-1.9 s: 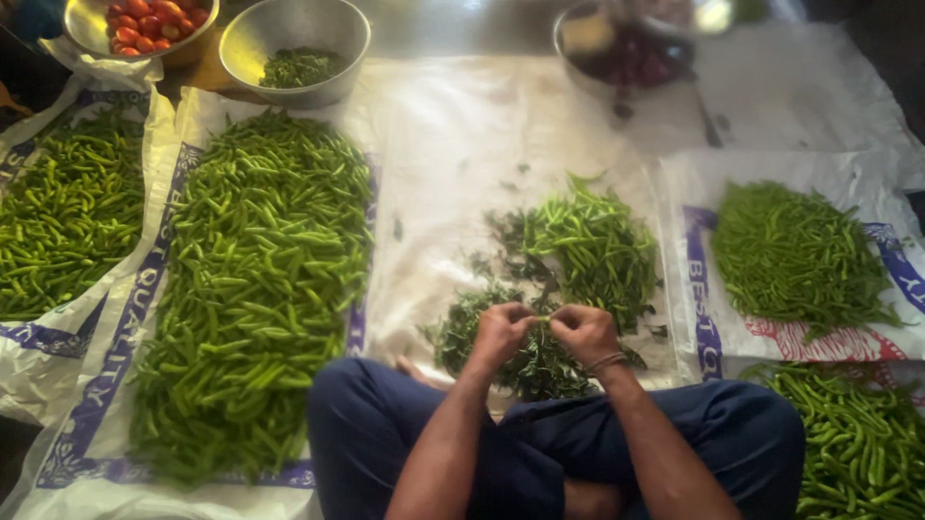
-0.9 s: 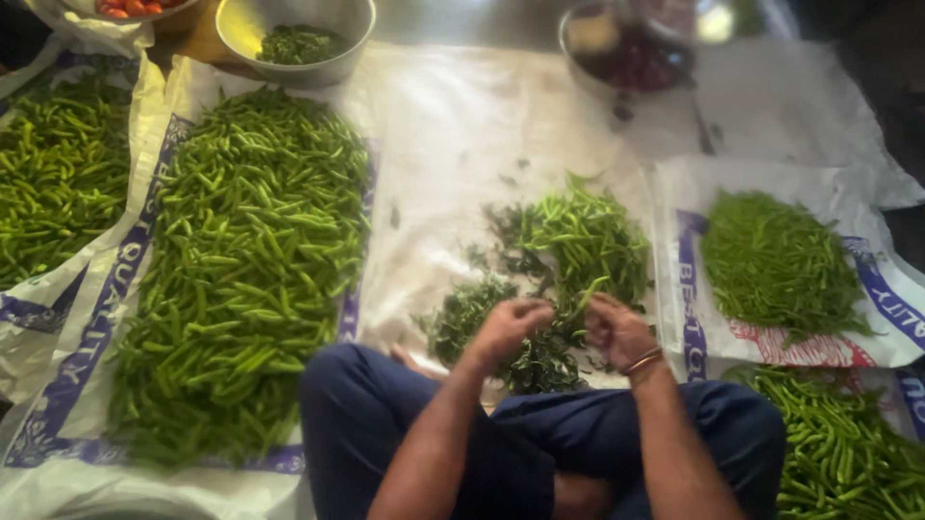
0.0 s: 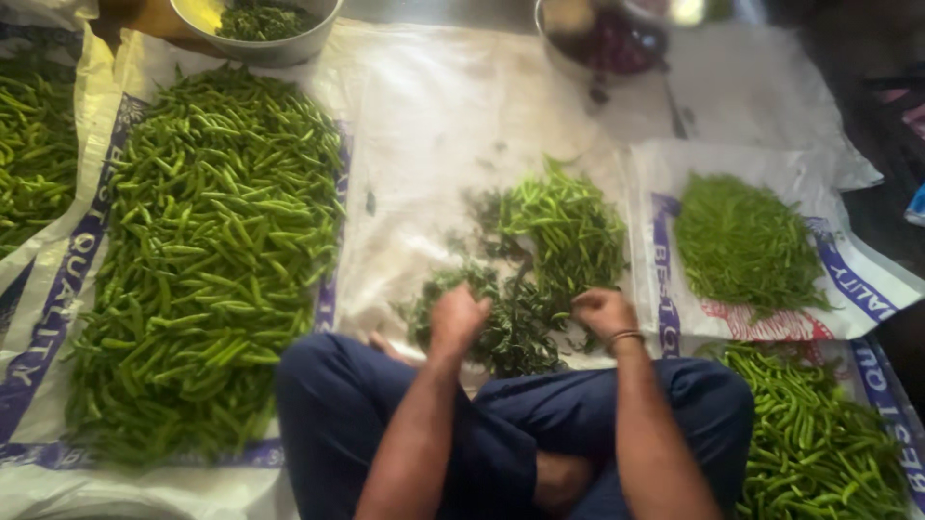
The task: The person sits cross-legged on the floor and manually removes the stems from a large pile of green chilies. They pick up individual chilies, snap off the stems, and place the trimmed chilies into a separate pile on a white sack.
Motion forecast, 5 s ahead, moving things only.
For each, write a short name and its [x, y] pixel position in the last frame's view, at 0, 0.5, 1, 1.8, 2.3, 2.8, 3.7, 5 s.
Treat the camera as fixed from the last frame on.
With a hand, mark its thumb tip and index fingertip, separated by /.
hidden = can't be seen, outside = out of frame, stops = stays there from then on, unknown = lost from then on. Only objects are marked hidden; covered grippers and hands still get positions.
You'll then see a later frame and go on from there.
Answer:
green chili: hidden hidden [528, 279] [735, 321] hidden hidden hidden hidden
left hand: [489, 301]/[467, 295] [507, 318]/[501, 309] [511, 293]/[516, 295] [538, 310]/[534, 302] [488, 294]/[487, 286] [392, 320]/[387, 311] [455, 255]/[451, 254] [516, 285]/[519, 284]
right hand: [580, 307]/[580, 297] [554, 309]/[554, 295] [529, 284]/[526, 279] [721, 295]/[692, 287] [767, 334]/[768, 330] [640, 325]/[645, 320] [538, 286]/[552, 276] [550, 275]/[541, 275]

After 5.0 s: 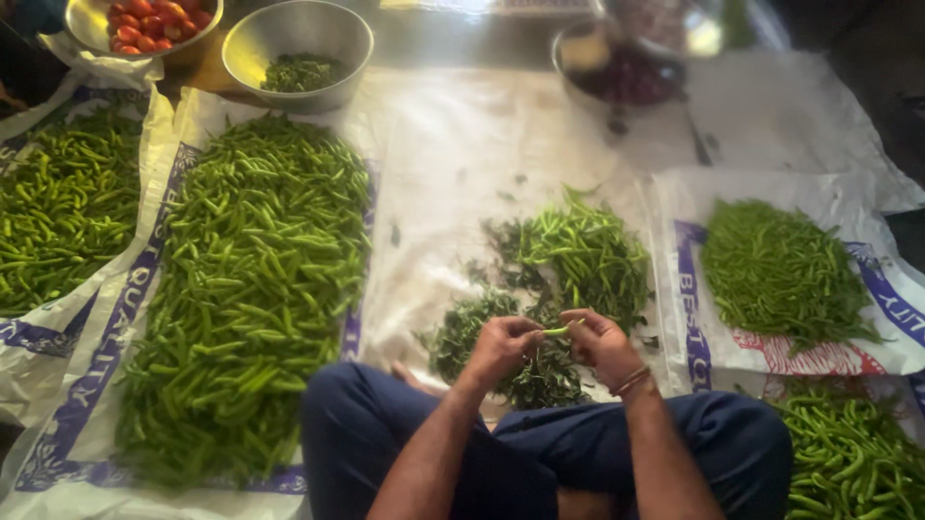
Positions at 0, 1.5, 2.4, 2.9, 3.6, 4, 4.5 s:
curved green chili: [559, 329] [490, 413] stops
left hand: [540, 334]/[542, 332] [531, 341]/[529, 343] [518, 352]/[515, 341] [525, 335]/[525, 326] [470, 300]/[474, 304] [495, 311]/[495, 309] [519, 338]/[515, 337]
right hand: [574, 323]/[565, 322] [561, 328]/[556, 326] [555, 333]/[554, 342] [546, 332]/[544, 327] [571, 308]/[582, 308] [571, 341]/[568, 336] [560, 342]/[562, 341]

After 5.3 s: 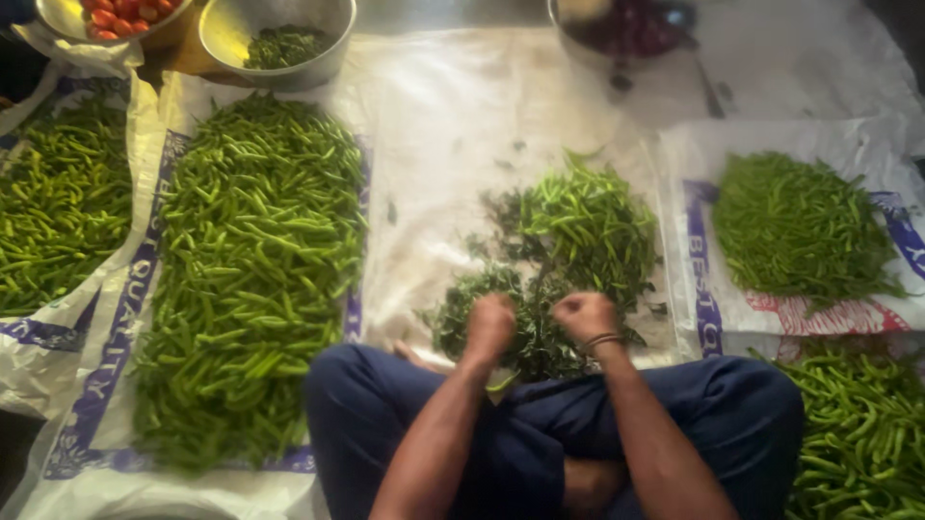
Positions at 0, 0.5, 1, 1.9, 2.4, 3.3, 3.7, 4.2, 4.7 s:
curved green chili: [502, 384] [515, 342] [530, 291] hidden hidden hidden hidden hidden hidden
left hand: [504, 295]/[503, 299] [514, 368]/[508, 359] [508, 287]/[515, 282] [530, 293]/[527, 295] [545, 311]/[544, 300] [426, 247]/[433, 248] [490, 269]/[489, 265] [519, 286]/[521, 288] [535, 291]/[535, 287]
right hand: [570, 301]/[571, 297] [585, 291]/[582, 285] [557, 310]/[543, 305] [569, 292]/[571, 301] [569, 303]/[564, 298] [661, 255]/[649, 253] [571, 242]/[579, 233] [574, 296]/[573, 301] [568, 289]/[571, 295]

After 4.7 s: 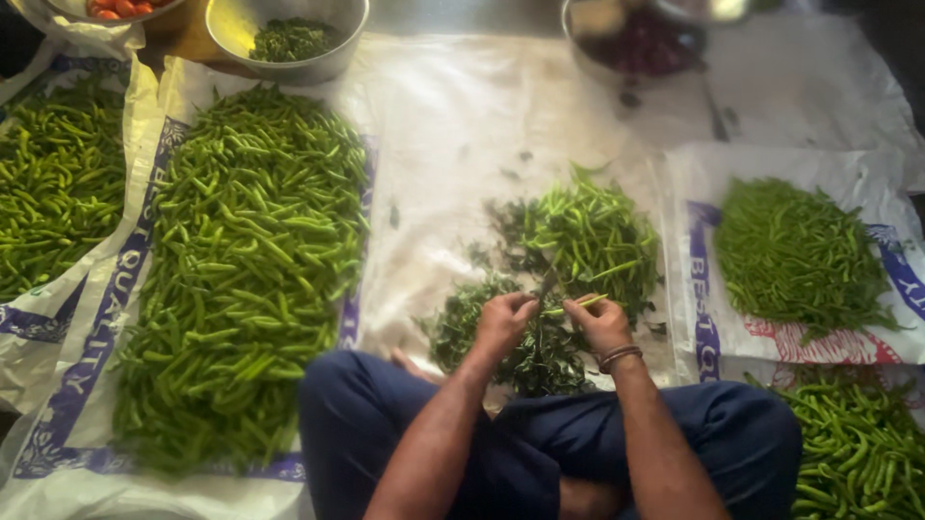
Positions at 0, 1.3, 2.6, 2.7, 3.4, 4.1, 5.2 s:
green chili: hidden [618, 267] [569, 313] [550, 312] hidden hidden hidden
green chili: hidden hidden hidden hidden hidden [613, 297] [576, 315]
left hand: [535, 304]/[534, 299] [424, 262]/[426, 260] [518, 332]/[516, 326] [546, 328]/[543, 307] [437, 263]/[446, 267] [529, 306]/[529, 304] [528, 332]/[527, 325]
right hand: [567, 302]/[570, 309] [641, 278]/[643, 265] [590, 311]/[587, 307] [573, 317]/[569, 314] [603, 281]/[610, 280] [612, 297]/[603, 290] [560, 315]/[560, 318]

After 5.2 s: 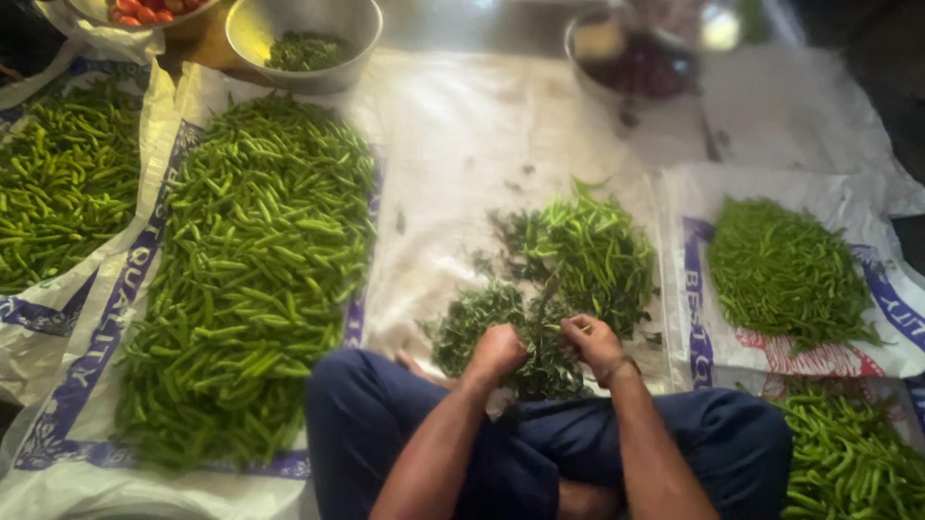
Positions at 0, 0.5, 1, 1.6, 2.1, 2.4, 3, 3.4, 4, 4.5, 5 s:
green chili: [575, 326] [544, 325] hidden hidden hidden hidden hidden hidden hidden hidden hidden
green chili: hidden hidden hidden hidden [558, 324] [552, 324] [546, 326] [535, 324] hidden hidden hidden
left hand: [528, 342]/[527, 335] [544, 331]/[544, 323] [452, 277]/[451, 282] [490, 279]/[487, 279] [518, 310]/[517, 309] [530, 318]/[530, 317] [540, 331]/[540, 324] [532, 327]/[531, 321] [514, 315]/[515, 310] [527, 311]/[527, 307] [470, 272]/[476, 276]
right hand: [560, 325]/[559, 329] [560, 328]/[554, 329] [657, 300]/[644, 300] [568, 284]/[583, 287] [565, 326]/[564, 322] [563, 325]/[564, 323] [559, 327]/[554, 323] [546, 324]/[545, 323] [560, 322]/[556, 322] [573, 315]/[570, 312] [566, 275]/[573, 268]

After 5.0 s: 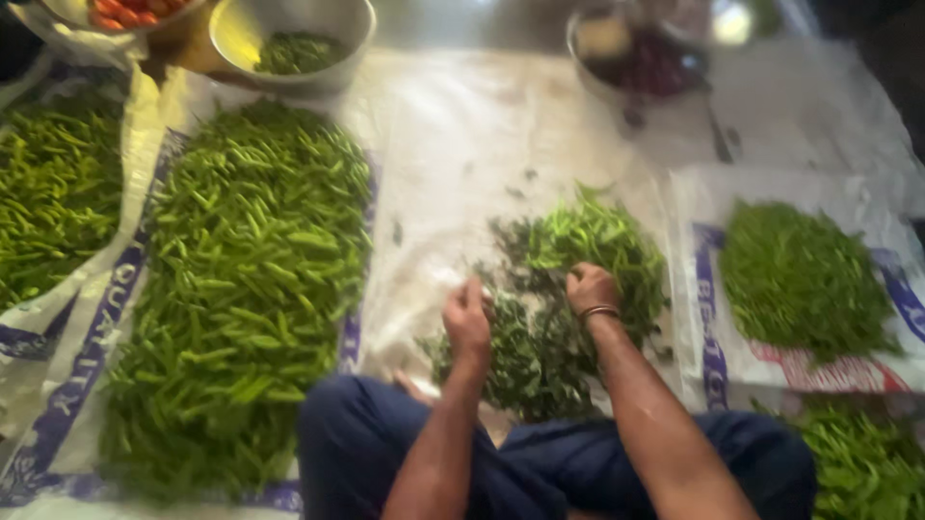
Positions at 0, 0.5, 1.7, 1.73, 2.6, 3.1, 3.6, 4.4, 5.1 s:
green chili: hidden [625, 300] [553, 334] [553, 335] hidden hidden hidden hidden hidden
left hand: [471, 281]/[478, 284] [488, 292]/[488, 288] [544, 338]/[544, 327] [544, 338]/[545, 328] [488, 297]/[489, 300] [554, 339]/[554, 339] [519, 331]/[505, 318] [554, 347]/[553, 345] [532, 335]/[533, 332]
right hand: [571, 277]/[577, 269] [617, 302]/[621, 293] [568, 333]/[564, 329] [567, 334]/[562, 330] [683, 318]/[685, 315] [569, 343]/[558, 340] [600, 310]/[606, 317] [576, 328]/[574, 329] [572, 334]/[570, 327]

